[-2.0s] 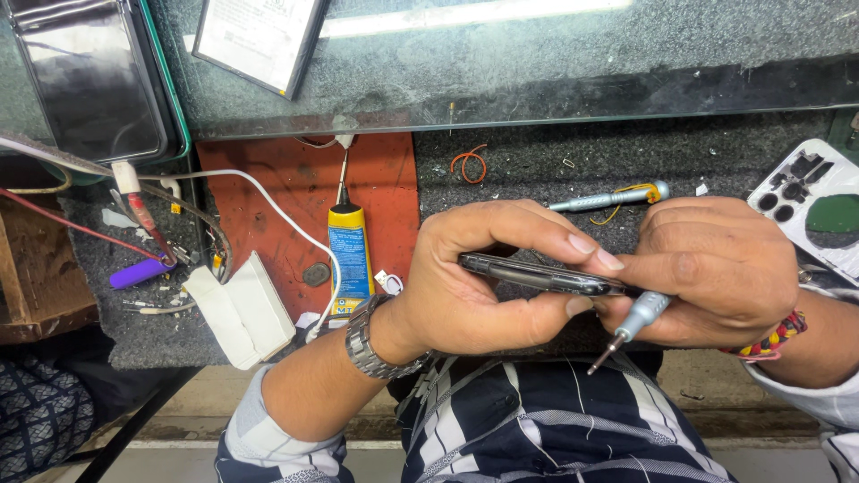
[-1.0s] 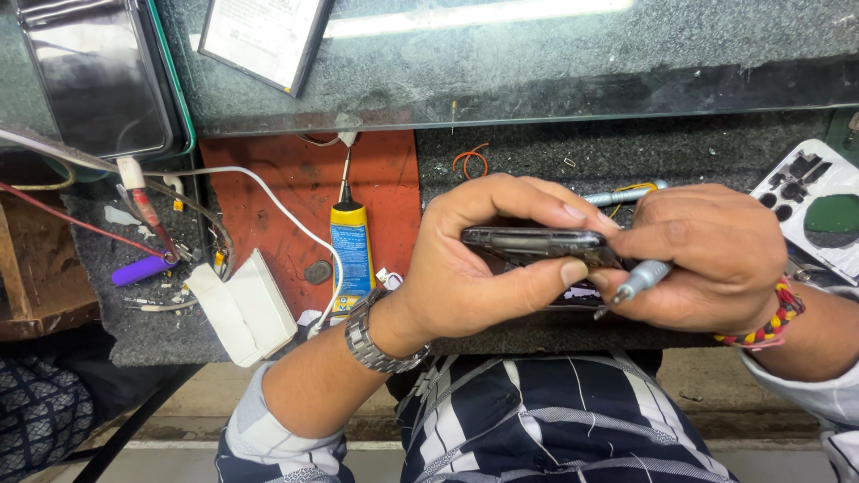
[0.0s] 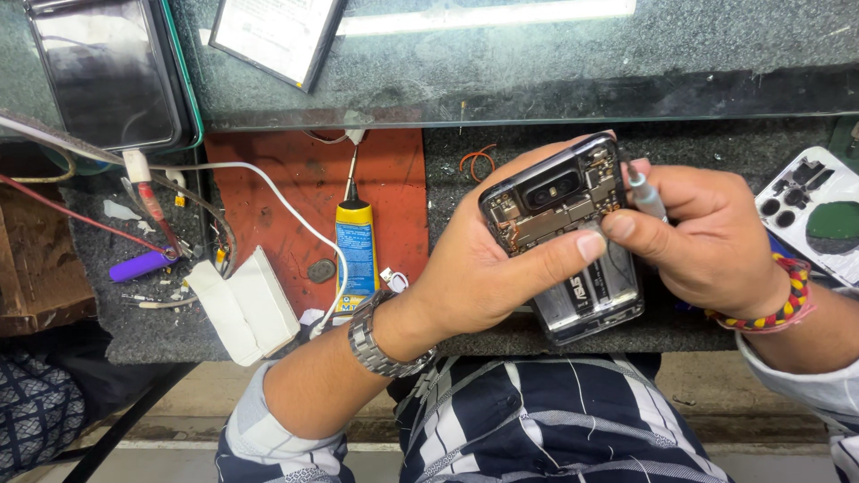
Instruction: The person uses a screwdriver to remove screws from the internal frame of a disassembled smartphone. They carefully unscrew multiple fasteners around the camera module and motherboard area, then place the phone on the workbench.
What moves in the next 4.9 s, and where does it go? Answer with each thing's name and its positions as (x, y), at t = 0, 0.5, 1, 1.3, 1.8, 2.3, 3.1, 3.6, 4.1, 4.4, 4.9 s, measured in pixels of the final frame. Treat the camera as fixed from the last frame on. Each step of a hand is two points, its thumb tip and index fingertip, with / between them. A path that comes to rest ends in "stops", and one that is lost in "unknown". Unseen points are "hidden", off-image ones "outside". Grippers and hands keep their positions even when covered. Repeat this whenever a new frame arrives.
opened ASUS smartphone: (564, 239) (549, 234) (528, 221) (548, 250) (548, 343) (506, 248) (367, 148) (439, 172) (499, 207) (510, 192) (637, 200)
silver-blue precision screwdriver: (648, 200) (625, 214) (696, 171) (798, 137) (753, 172) (856, 40) (657, 216) (729, 185) (644, 236) (705, 231) (777, 189)
left hand: (592, 243)/(595, 155) (437, 177)/(569, 111) (407, 148)/(531, 116) (486, 153)/(586, 144) (637, 314)/(652, 299) (497, 171)/(563, 145) (197, 135)/(268, 46) (326, 149)/(387, 84) (405, 157)/(483, 117) (400, 160)/(476, 103) (557, 218)/(581, 157)
right hand: (620, 226)/(601, 215) (601, 237)/(596, 206) (723, 193)/(711, 153) (784, 267)/(801, 98) (813, 239)/(741, 164) outside/(777, 130) (618, 215)/(641, 202) (781, 169)/(759, 183) (597, 248)/(609, 247) (627, 241)/(650, 252) (811, 113)/(746, 172)

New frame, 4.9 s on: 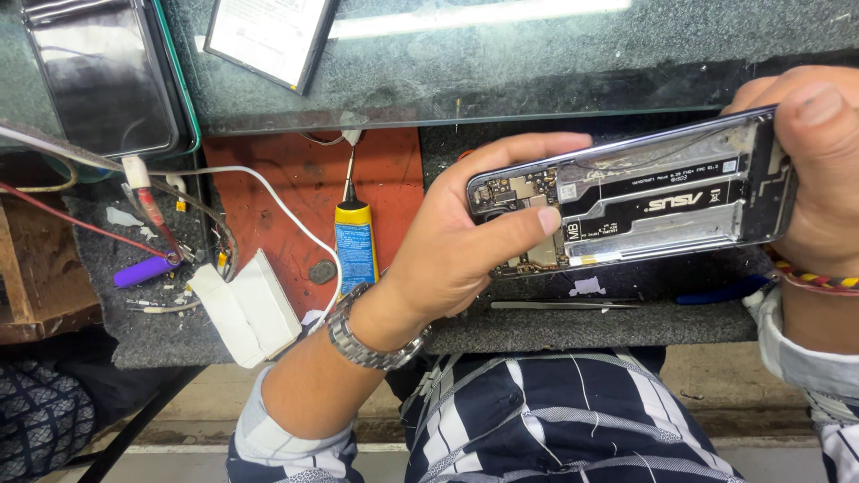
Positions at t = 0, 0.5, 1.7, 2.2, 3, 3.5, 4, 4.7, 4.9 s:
opened ASUS smartphone: (631, 195) (626, 195) (414, 67) (460, 72) (399, 72) (429, 74) (472, 83) (534, 115) (541, 116)
silver-blue precision screwdriver: (768, 180) outside (634, 182) (594, 215) (533, 239) (526, 245) (484, 271) (498, 272) (609, 284)
left hand: (552, 215)/(574, 154) (557, 227)/(579, 159) (358, 118)/(355, 92) (391, 145)/(397, 113) (346, 137)/(350, 104) (364, 124)/(375, 112) (409, 129)/(420, 98) (441, 146)/(476, 117) (461, 155)/(478, 83)
right hand: (798, 104)/(738, 164) (796, 99)/(738, 172) (590, 201)/(595, 153) (571, 238)/(563, 205) (505, 256)/(482, 193) (508, 256)/(493, 213) (484, 270)/(465, 256) (490, 289)/(498, 265) (550, 251)/(558, 246)

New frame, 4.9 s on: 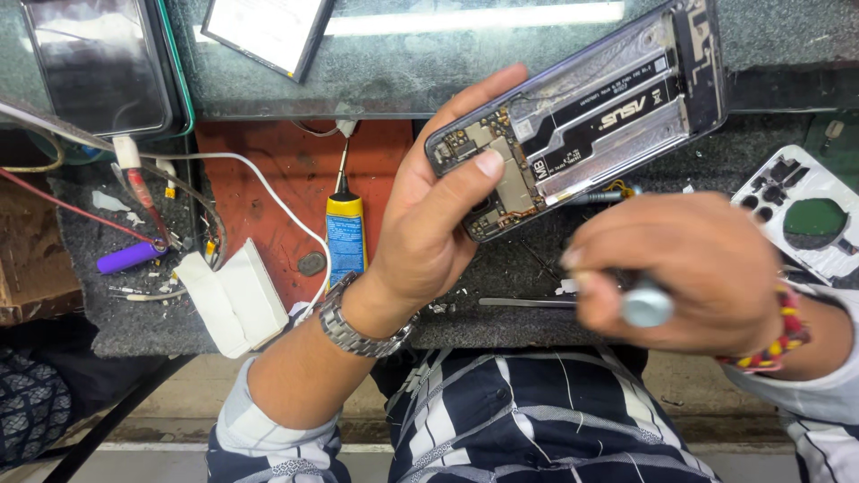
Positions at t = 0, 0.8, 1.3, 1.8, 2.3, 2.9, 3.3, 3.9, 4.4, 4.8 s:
opened ASUS smartphone: (577, 123) (540, 112) (537, 102) (547, 109) (576, 122) (592, 123) (596, 132) (600, 137) stops
silver-blue precision screwdriver: (642, 301) (736, 175) (790, 104) (728, 110) (656, 238) (604, 244) (634, 248) (797, 225) (727, 212) (695, 215)
left hand: (492, 161)/(510, 87) (438, 152)/(453, 78) (442, 148)/(450, 69) (453, 155)/(460, 74) (516, 202)/(510, 94) (521, 205)/(531, 99) (524, 202)/(539, 101) (527, 194)/(537, 104) (517, 196)/(528, 109) (512, 194)/(524, 112)
right hand: (577, 264)/(587, 259) (798, 87)/(796, 89) (726, 104)/(732, 89) (725, 113)/(734, 114) (591, 194)/(630, 174) (548, 200)/(554, 168) (588, 189)/(578, 150) outside/(816, 216) (858, 263)/(745, 209) (730, 265)/(702, 195)

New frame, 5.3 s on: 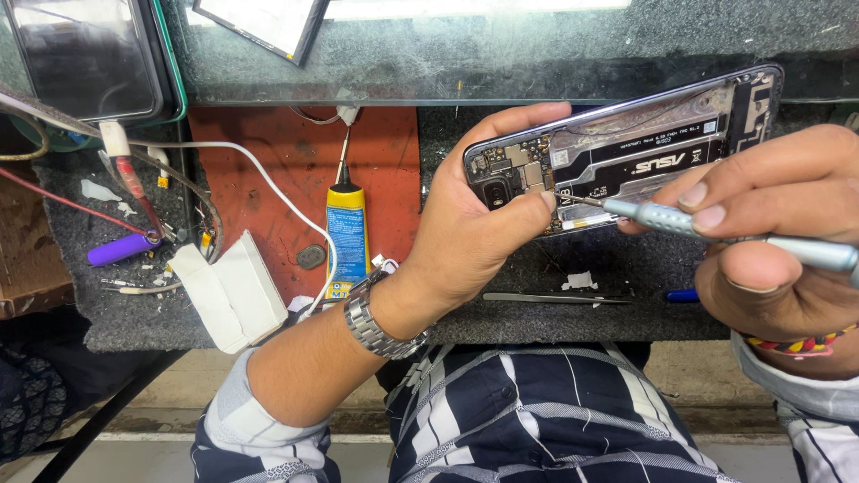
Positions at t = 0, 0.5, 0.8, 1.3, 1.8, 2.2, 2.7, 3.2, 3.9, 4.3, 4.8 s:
silver-blue precision screwdriver: (714, 229) (718, 229) (715, 231) (707, 237) (704, 233) (709, 234) (705, 233) (711, 227) (716, 229) (726, 242) (720, 272)
right hand: (749, 274)/(713, 217) (756, 280)/(720, 222) (761, 288)/(723, 220) (761, 291)/(719, 227) (765, 294)/(720, 221) (774, 297)/(721, 224) (755, 283)/(714, 221) (765, 284)/(723, 217) (772, 286)/(726, 213) (814, 306)/(745, 235) (641, 238)/(655, 216)

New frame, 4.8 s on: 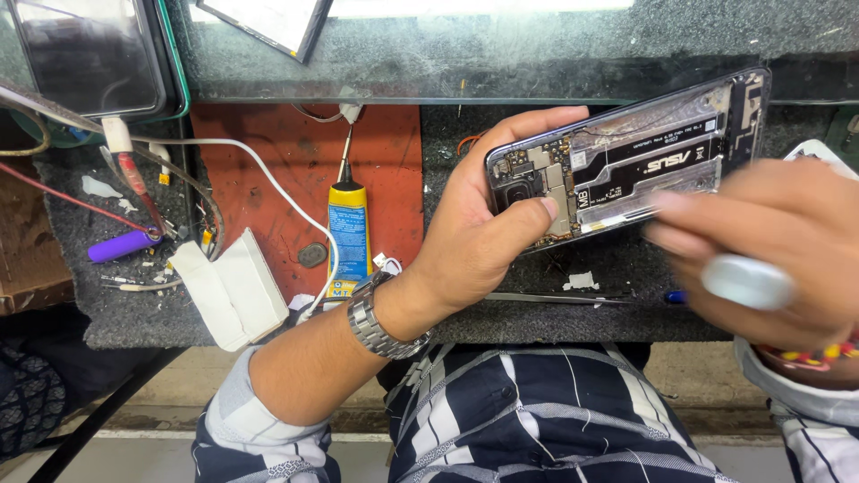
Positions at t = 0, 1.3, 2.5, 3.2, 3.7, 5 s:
opened ASUS smartphone: (628, 158) (646, 183) (643, 176) (632, 159) stops
silver-blue precision screwdriver: (738, 276) (646, 247) (797, 278) (691, 287) (683, 282) (694, 276)
left hand: (547, 206)/(570, 128) (571, 235)/(598, 150) (568, 227)/(585, 145) (541, 206)/(565, 135) stops
right hand: (654, 240)/(670, 218) (607, 233)/(629, 208) (713, 240)/(748, 235) (641, 294)/(697, 285) (636, 289)/(687, 281) (642, 278)/(701, 274)

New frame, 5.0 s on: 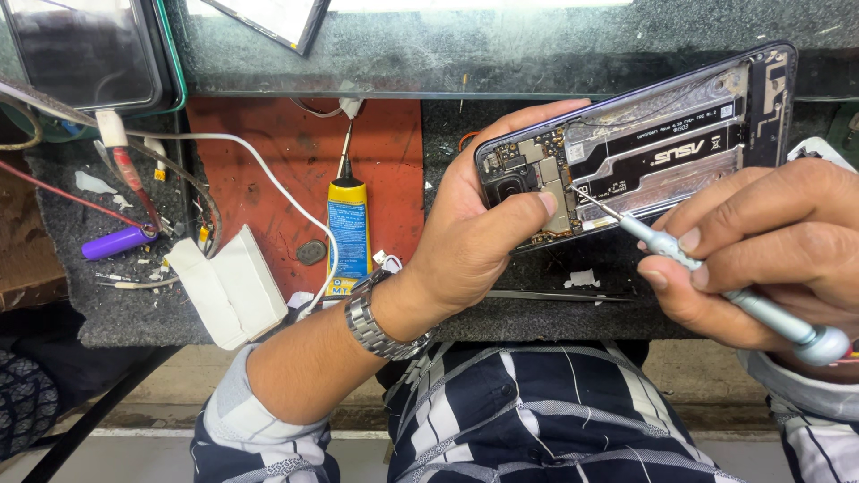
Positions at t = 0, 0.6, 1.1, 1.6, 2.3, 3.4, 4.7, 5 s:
opened ASUS smartphone: (636, 148) (628, 147) (624, 94) (591, 68) (598, 66) (600, 66) (587, 72) (588, 70)
silver-blue precision screwdriver: (698, 267) (693, 267) (708, 252) (709, 215) (713, 189) (726, 200) (716, 192) (719, 192)
left hand: (547, 200)/(570, 123) (545, 203)/(565, 125) (554, 202)/(557, 92) (555, 191)/(533, 89) (560, 198)/(543, 99) (568, 208)/(545, 100) (563, 209)/(541, 80) (562, 205)/(534, 95)
right hand: (645, 270)/(705, 265) (639, 274)/(699, 264) (650, 266)/(757, 234) (680, 240)/(758, 209) (700, 202)/(753, 178) (699, 214)/(763, 180) (690, 210)/(771, 175) (695, 215)/(782, 174)

